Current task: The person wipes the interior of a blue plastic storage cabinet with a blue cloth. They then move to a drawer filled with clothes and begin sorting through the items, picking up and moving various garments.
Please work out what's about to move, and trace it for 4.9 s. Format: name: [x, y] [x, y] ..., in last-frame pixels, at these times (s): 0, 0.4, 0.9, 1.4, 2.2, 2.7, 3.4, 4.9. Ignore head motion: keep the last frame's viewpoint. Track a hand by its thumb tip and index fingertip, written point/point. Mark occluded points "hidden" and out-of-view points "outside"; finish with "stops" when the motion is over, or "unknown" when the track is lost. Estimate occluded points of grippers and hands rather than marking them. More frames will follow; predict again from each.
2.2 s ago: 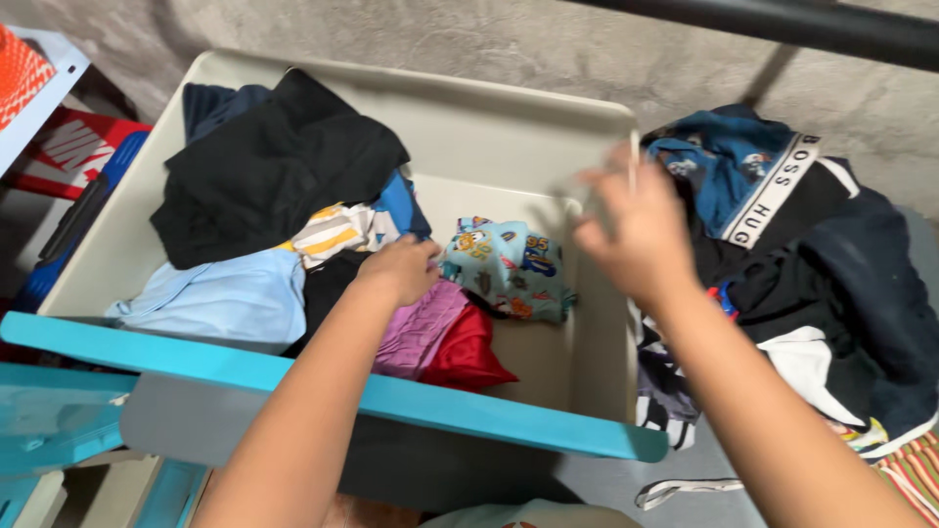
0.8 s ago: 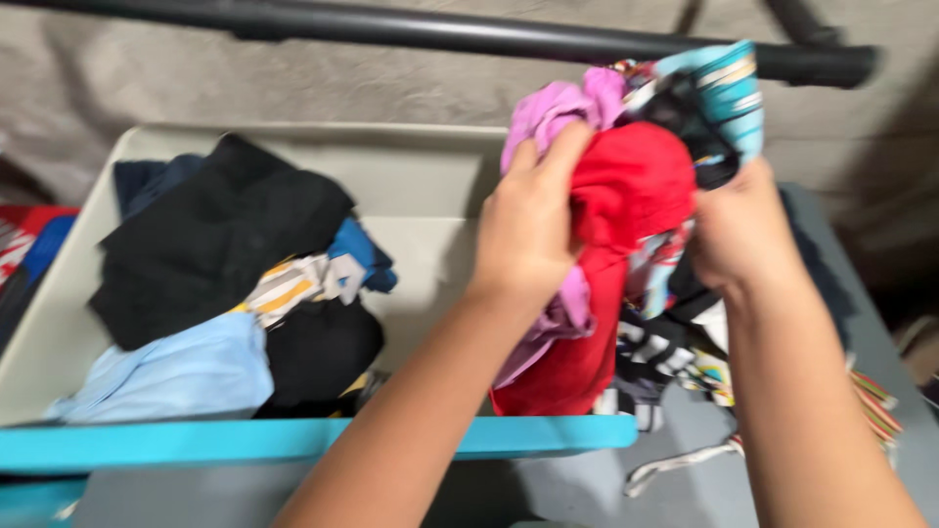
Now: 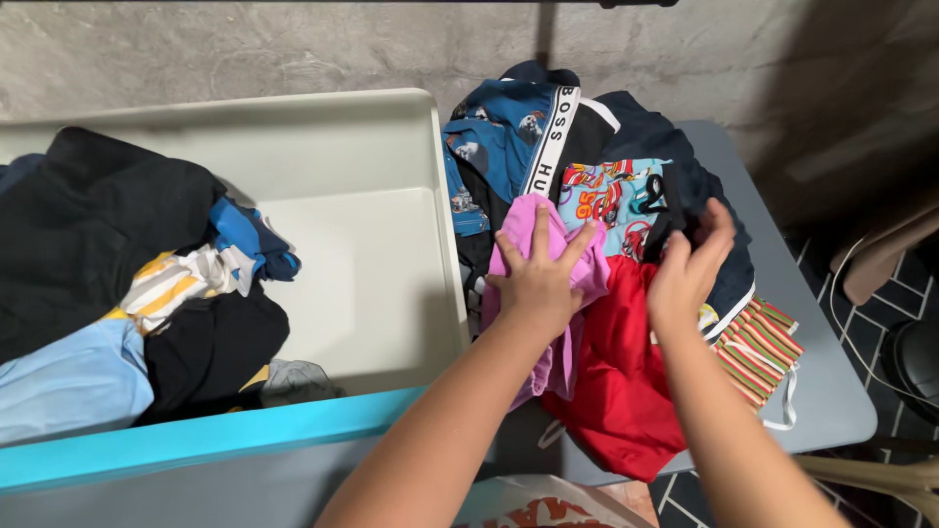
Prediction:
bunch of pink, red and cartoon-print clothes: [602, 293] [589, 308] [589, 281] stops
large black garment with white trim: [88, 235] [88, 235] [88, 235] [88, 235] [94, 220] [93, 226] [85, 231] [572, 212]
left hand: [582, 302]/[597, 226] [576, 332]/[576, 250] [477, 242]/[479, 212] [189, 292]/[154, 247] [113, 284]/[13, 232] [92, 282]/outside [88, 285]/[14, 234] [539, 284]/[539, 221]
right hand: [657, 245]/[694, 207] [571, 282]/[587, 233] [512, 236]/[507, 199] [295, 289]/[279, 240] [155, 211]/[199, 204] [193, 232]/[212, 187] [134, 231]/[171, 197] [541, 218]/[575, 153]

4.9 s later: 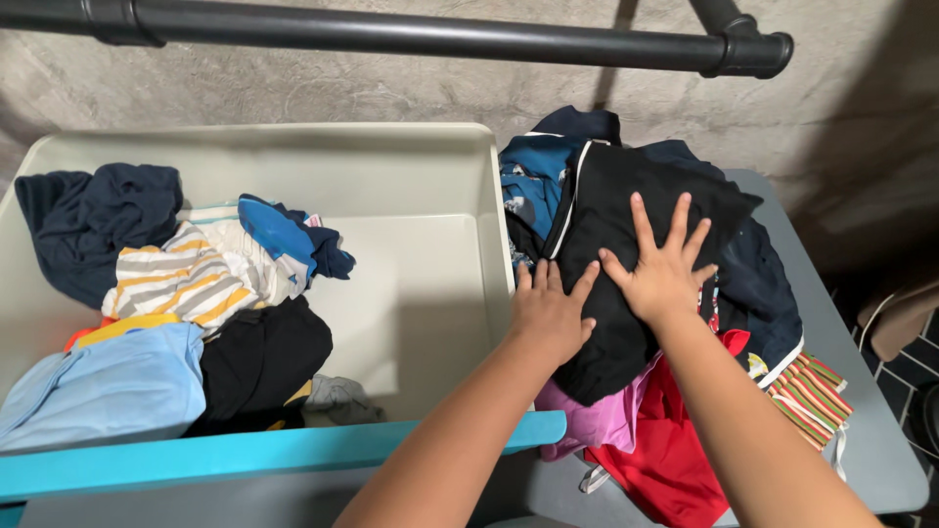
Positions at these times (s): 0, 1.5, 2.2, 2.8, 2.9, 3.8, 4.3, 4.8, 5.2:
yellow, grey and white striped garment: [179, 282] [197, 271] [123, 290] [184, 275] [208, 270] [639, 234] [670, 240] [692, 253] [691, 259]
small blue and navy garment: [293, 238] [275, 229] [173, 244] [196, 221] [216, 208] [709, 140] [738, 197] [769, 370] [773, 400]
left hand: [591, 325]/[594, 262] [246, 317]/[240, 273] [188, 302]/[179, 299] [203, 377]/[182, 327] [202, 335]/[169, 311] [601, 244]/[563, 174] [640, 286]/[656, 223] [640, 295]/[662, 255] [655, 301]/[673, 257]
right hand: [597, 259]/[634, 199] [292, 263]/[315, 217] [196, 316]/[167, 273] [235, 273]/[232, 253] [256, 256]/[256, 242] [705, 237]/[705, 197] [720, 258]/[744, 175] [698, 374]/[694, 320] [775, 295]/[760, 276]

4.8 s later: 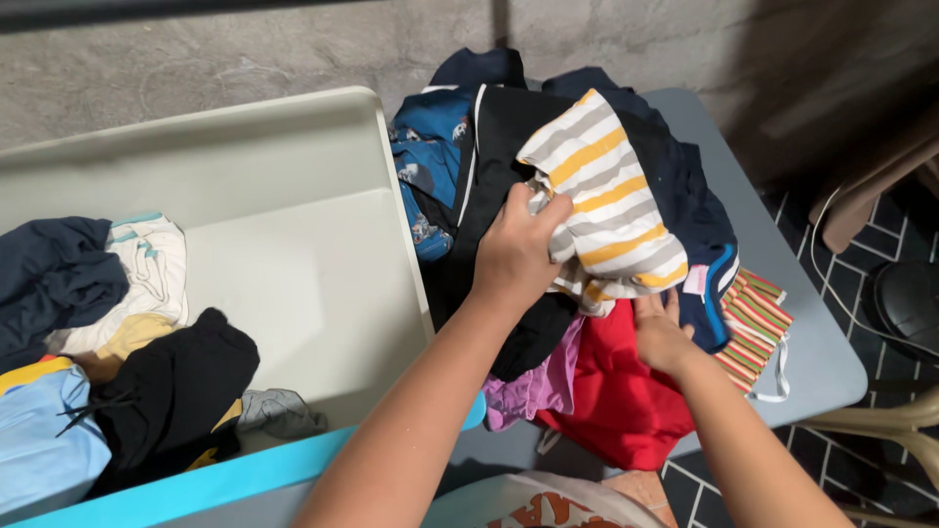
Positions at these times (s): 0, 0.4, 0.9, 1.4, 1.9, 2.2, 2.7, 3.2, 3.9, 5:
yellow, grey and white striped garment: [605, 198] [609, 203] [668, 278] [659, 263] [675, 267] [675, 267] hidden hidden hidden hidden
small blue and navy garment: [707, 301] [708, 334] [708, 334] [708, 334] [708, 334] [708, 334] hidden hidden hidden hidden
black drawstring shorts: [173, 393] [173, 393] [173, 393] [173, 393] [173, 393] [173, 393] [191, 374] [210, 377] [8, 338] [109, 402]
light blue garment: [44, 440] [44, 440] [44, 440] [44, 440] [44, 440] [44, 440] [38, 439] [51, 434] outside [123, 477]
left hand: [558, 253]/[568, 207] [570, 258]/[577, 210] [622, 340]/[623, 288] [598, 338]/[614, 264] [481, 293]/[478, 230] [199, 347]/[175, 304] [67, 447]/[60, 379] [118, 420]/[101, 353] outside [50, 428]/[14, 361]
right hand: [643, 315]/[634, 260] [698, 227]/[683, 208] [679, 262]/[698, 224] [616, 306]/[634, 261] [528, 282]/[518, 242] [310, 367]/[273, 340] [155, 451]/[139, 433] [215, 393]/[153, 377] [15, 327]/outside [118, 385]/[144, 411]

